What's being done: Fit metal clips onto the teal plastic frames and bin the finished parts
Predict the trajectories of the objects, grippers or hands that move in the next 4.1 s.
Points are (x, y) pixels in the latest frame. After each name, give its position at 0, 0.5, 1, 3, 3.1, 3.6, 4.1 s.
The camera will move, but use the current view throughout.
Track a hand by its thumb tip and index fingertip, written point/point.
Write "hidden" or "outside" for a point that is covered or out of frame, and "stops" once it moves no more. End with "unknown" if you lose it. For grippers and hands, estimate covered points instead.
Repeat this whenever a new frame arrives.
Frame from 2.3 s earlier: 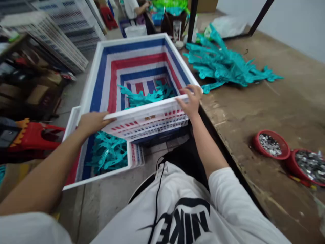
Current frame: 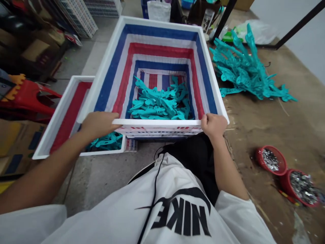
white crate with striped liner: (158, 85) (157, 87) (151, 90) stops
teal plastic frame: hidden hidden hidden hidden hidden (182, 96) (149, 42)
left hand: (120, 125)/(114, 125) (131, 144)/(123, 143) (161, 113)/(151, 113) (146, 52)/(152, 49) (152, 57)/(154, 57) (155, 104)/(154, 103) (154, 64)/(164, 69)
right hand: (204, 116)/(205, 123) (204, 122)/(209, 125) (168, 118)/(170, 112) unknown

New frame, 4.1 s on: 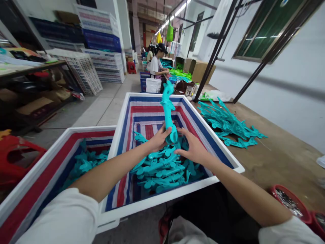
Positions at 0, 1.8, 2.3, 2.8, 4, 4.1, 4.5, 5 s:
teal plastic frame: hidden hidden hidden hidden (119, 116) (103, 137) hidden hidden
left hand: (176, 127)/(176, 126) (180, 154)/(179, 147) (170, 145)/(169, 144) (168, 161)/(165, 156) (141, 103)/(144, 99) (141, 105)/(146, 104) (174, 136)/(169, 138) (175, 153)/(169, 152)

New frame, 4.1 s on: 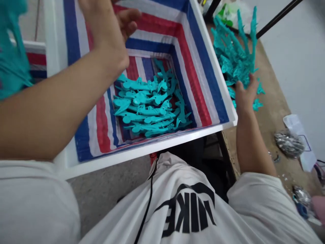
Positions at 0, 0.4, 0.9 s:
left hand: outside (169, 75)/(161, 77) (168, 100)/(159, 98)

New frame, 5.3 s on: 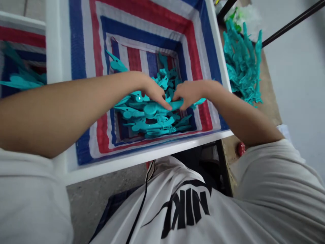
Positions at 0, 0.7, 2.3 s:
teal plastic frame: (173, 106) outside (8, 30)
left hand: (167, 104)/(165, 96) (219, 70)/(198, 32) outside
right hand: (174, 105)/(174, 102) (205, 71)/(193, 66) (246, 118)/(246, 114)

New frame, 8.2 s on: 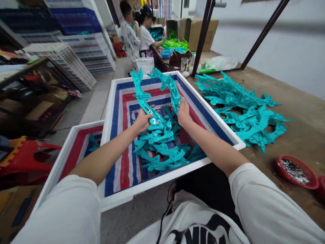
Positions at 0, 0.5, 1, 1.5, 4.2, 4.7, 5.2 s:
teal plastic frame: (144, 100) (120, 112) (89, 126) hidden hidden hidden hidden
teal plastic frame: (171, 88) (213, 70) (230, 88) hidden hidden hidden hidden
right hand: (181, 93)/(174, 96) (208, 74)/(203, 75) (230, 91)/(222, 91) (165, 160)/(171, 157) unknown

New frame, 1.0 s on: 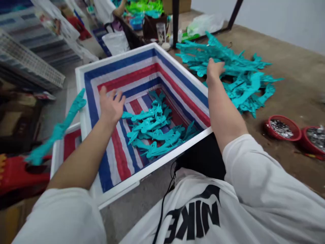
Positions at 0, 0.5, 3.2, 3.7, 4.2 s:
left hand: (101, 84)/(113, 84) (153, 119)/(147, 118) (49, 99)/(57, 87) (128, 84)/(127, 100) (147, 120)/(139, 124)
right hand: (216, 56)/(207, 58) (161, 145)/(166, 141) unknown

